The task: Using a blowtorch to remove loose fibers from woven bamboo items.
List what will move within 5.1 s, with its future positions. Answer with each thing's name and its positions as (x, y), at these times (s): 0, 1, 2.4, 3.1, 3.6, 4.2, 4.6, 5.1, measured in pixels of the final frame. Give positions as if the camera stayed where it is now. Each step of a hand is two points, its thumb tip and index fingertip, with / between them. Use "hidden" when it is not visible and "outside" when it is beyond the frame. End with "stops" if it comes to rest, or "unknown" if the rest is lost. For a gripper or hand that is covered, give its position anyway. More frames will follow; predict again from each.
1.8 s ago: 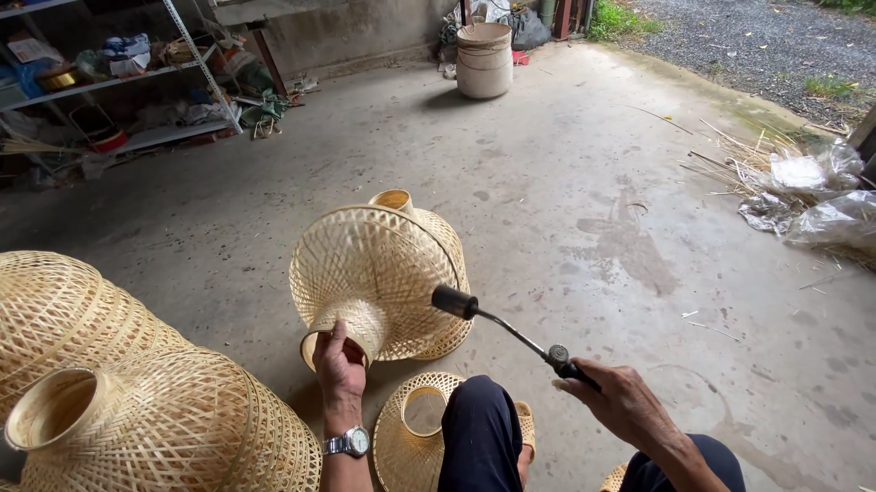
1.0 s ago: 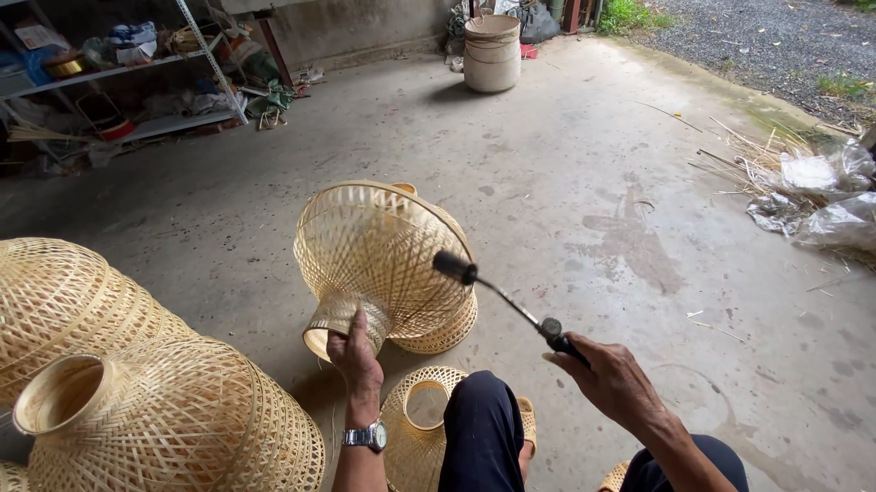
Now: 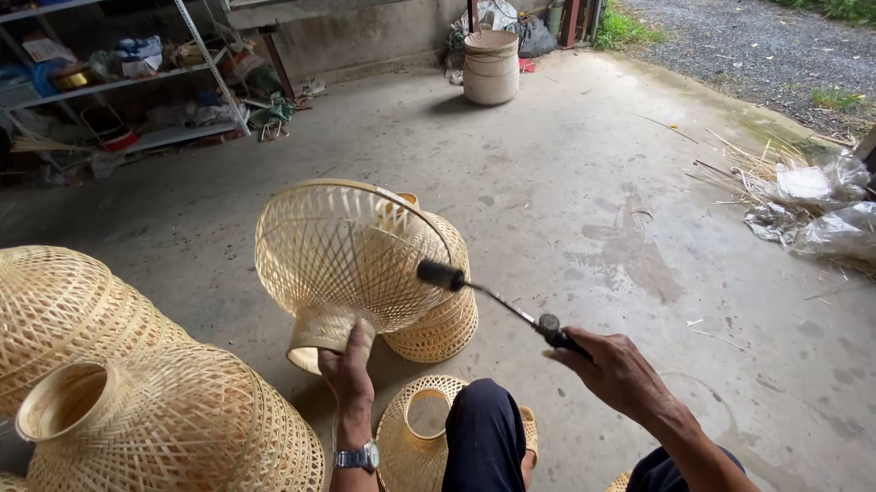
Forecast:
woven bamboo lampshade: (348, 268) (349, 265) (353, 271) (364, 280) (346, 267) (353, 261) (354, 255) (355, 250)
gas blowtorch: (506, 306) (511, 301) (505, 299) (501, 311) (500, 307) (519, 275) (497, 299) (529, 247)
left hand: (353, 327)/(352, 320) (324, 331)/(329, 329) (317, 321)/(317, 307) (330, 327)/(326, 316) (354, 330)/(361, 344) (365, 334)/(364, 344) (374, 332)/(371, 332) (376, 339)/(370, 341)
right hand: (553, 359)/(557, 356) (562, 353)/(575, 359) (548, 355)/(556, 354) (545, 364)/(549, 362) (548, 356)/(560, 357) (562, 330)/(576, 332) (551, 344)/(549, 338) (573, 303)/(585, 304)

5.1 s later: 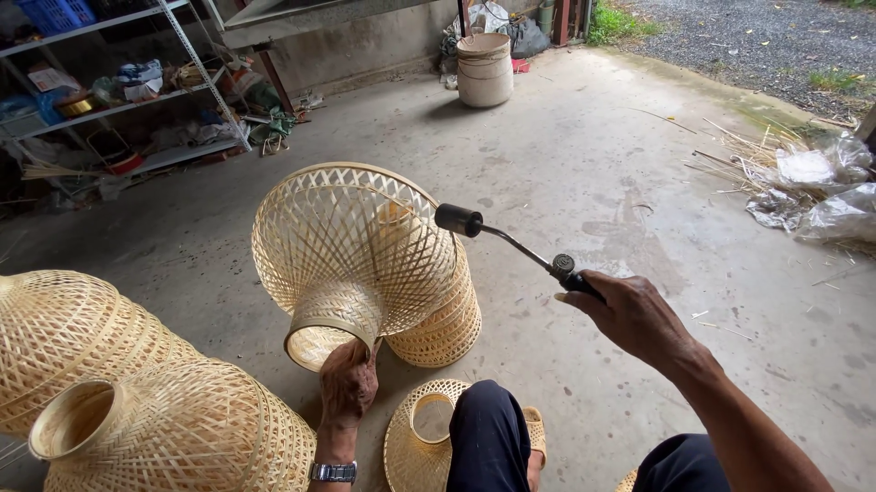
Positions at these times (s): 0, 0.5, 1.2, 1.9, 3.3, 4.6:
woven bamboo lampshade: (350, 260) (357, 256) (386, 256) (403, 247) (378, 252) (382, 278)
gas blowtorch: (520, 247) (503, 257) (501, 228) (459, 209) (506, 244) (587, 328)
left hand: (375, 346)/(369, 349) (369, 344)/(372, 342) (375, 343)/(379, 334) (393, 330)/(392, 332) (390, 315)/(390, 318) (330, 330)/(347, 313)
right hand: (566, 300)/(579, 301) (558, 302)/(567, 303) (559, 267)/(570, 265) (511, 237)/(527, 230) (557, 285)/(576, 280) (645, 386)/(643, 370)

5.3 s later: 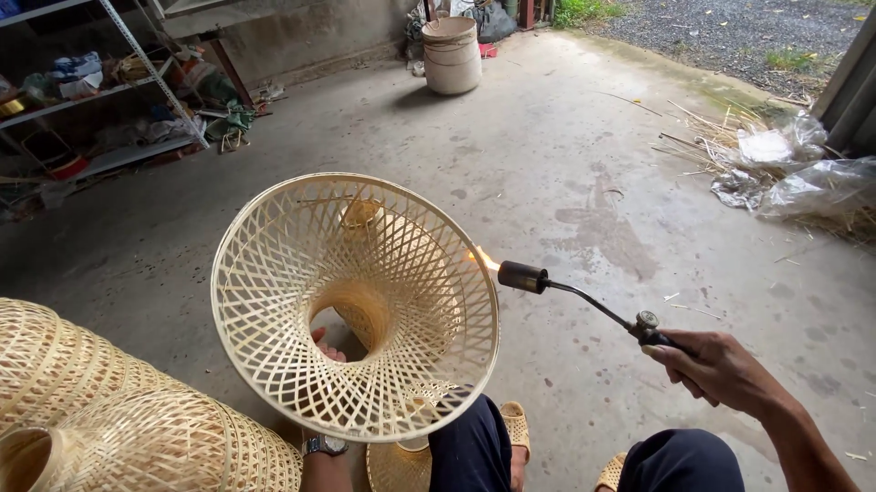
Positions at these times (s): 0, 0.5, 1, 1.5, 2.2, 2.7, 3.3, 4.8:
woven bamboo lampshade: (356, 307) (397, 321) (469, 324) (477, 344) (525, 374) (514, 356) (513, 350) (337, 246)
gas blowtorch: (591, 301) (577, 244) (488, 247) (553, 224) (586, 229) (506, 308) (489, 313) (538, 344)
left hand: (308, 349)/(324, 335) (314, 365)/(333, 351) (317, 428)/(340, 409) (354, 460)/(377, 440) (378, 366)/(406, 356) (396, 364)/(393, 342) (395, 364)/(390, 345) (270, 373)/(239, 353)
right hand: (652, 344)/(654, 360) (629, 289)/(628, 301) (551, 288)/(547, 281) (584, 298)/(604, 284) (624, 302)/(638, 288) (563, 360)/(575, 355) (538, 369)/(550, 354) (590, 404)/(605, 396)

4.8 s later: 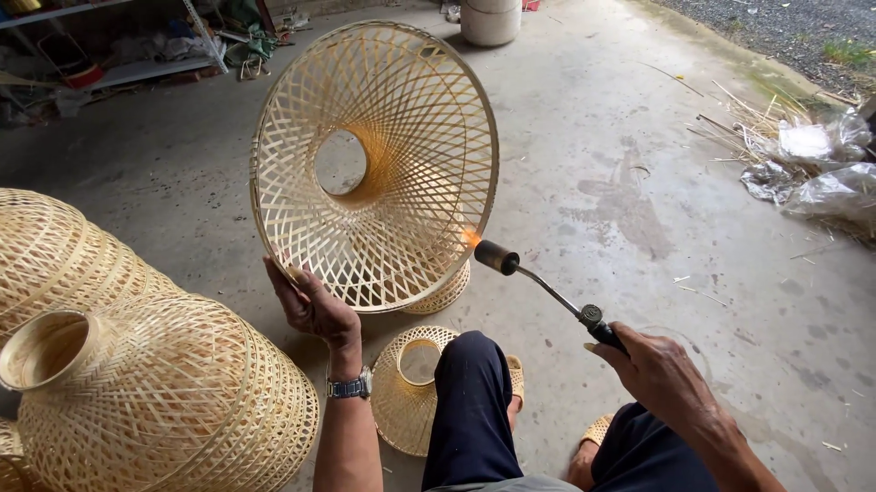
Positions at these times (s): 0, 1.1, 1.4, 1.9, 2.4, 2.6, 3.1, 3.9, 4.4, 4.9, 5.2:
woven bamboo lampshade: (370, 167) (396, 196) (411, 204) (461, 230) (467, 232) (477, 241) (475, 237) (461, 172) (488, 161) (516, 163) (515, 162)
gas blowtorch: (550, 291) (585, 247) (598, 209) (573, 178) (578, 210) (559, 203) (598, 235) (572, 267) (576, 260) (618, 246) (594, 275)
left hand: (295, 277)/(267, 257) (320, 283)/(295, 264) (330, 279)/(307, 261) (368, 282)/(354, 262) (383, 283)/(366, 267) (397, 286)/(379, 267) (406, 284)/(383, 267) (392, 254)/(371, 226) (382, 230)/(359, 201) (392, 226)/(372, 198) (391, 224)/(373, 197)
right hand: (592, 350)/(607, 345) (619, 310)/(640, 316) (630, 271)/(652, 271) (604, 240)/(625, 235) (603, 266)/(625, 267) (589, 262)/(607, 259) (620, 286)/(642, 291) (612, 312)/(636, 319) (620, 303)/(638, 306) (658, 298)/(691, 299) (649, 317)/(666, 312)

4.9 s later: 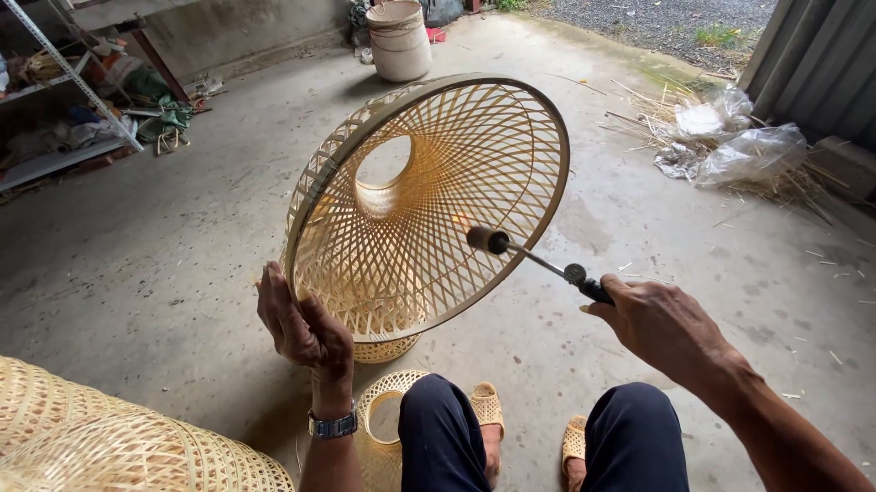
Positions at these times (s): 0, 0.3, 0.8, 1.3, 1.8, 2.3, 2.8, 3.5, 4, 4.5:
woven bamboo lampshade: (419, 205) (419, 202) (413, 188) (425, 186) (412, 190) (416, 207) (392, 237) (364, 261) (386, 273) (398, 278)
gas blowtorch: (538, 261) (523, 293) (488, 306) (453, 300) (418, 286) (417, 234) (458, 195) (496, 269) (468, 248) (456, 243)
left hand: (305, 296)/(276, 272) (306, 293)/(279, 270) (282, 295)/(250, 276) (268, 304)/(219, 289) (277, 313)/(259, 289) (281, 321)/(273, 296) (280, 328)/(268, 307) (279, 357)/(260, 341) (304, 363)/(285, 349) (314, 362)/(293, 348)
right hand: (584, 303)/(614, 298) (581, 324)/(596, 314) (543, 335)/(551, 329) (517, 335)/(518, 324) (492, 329)/(486, 309) (488, 296)/(486, 275) (506, 266)/(508, 243) (533, 324)/(543, 316) (506, 303)/(513, 288) (489, 307)/(494, 290)

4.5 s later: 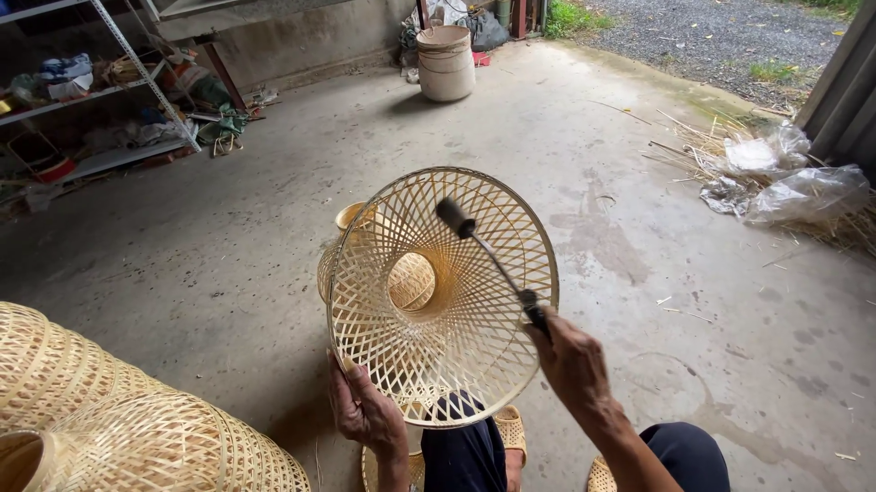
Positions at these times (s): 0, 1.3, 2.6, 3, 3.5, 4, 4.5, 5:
woven bamboo lampshade: (438, 295) (429, 258) (455, 244) (455, 232) (463, 236) (455, 238) (441, 245) (414, 243)
gas blowtorch: (497, 265) (566, 281) (493, 277) (470, 276) (468, 237) (492, 232) (526, 235) (554, 276)
left hand: (352, 369)/(333, 353) (341, 313)/(318, 291) (339, 308)/(318, 285) (332, 308)/(312, 284) (335, 315)/(328, 288) (329, 320)/(326, 294) (329, 324)/(312, 301) (321, 331)/(298, 311)
right hand: (526, 332)/(532, 316) (617, 315)/(649, 313) (546, 310)/(557, 303) (532, 314)/(539, 312) (528, 287)/(535, 283) (544, 287)/(556, 280) (571, 294)/(587, 289) (595, 329)/(617, 321)

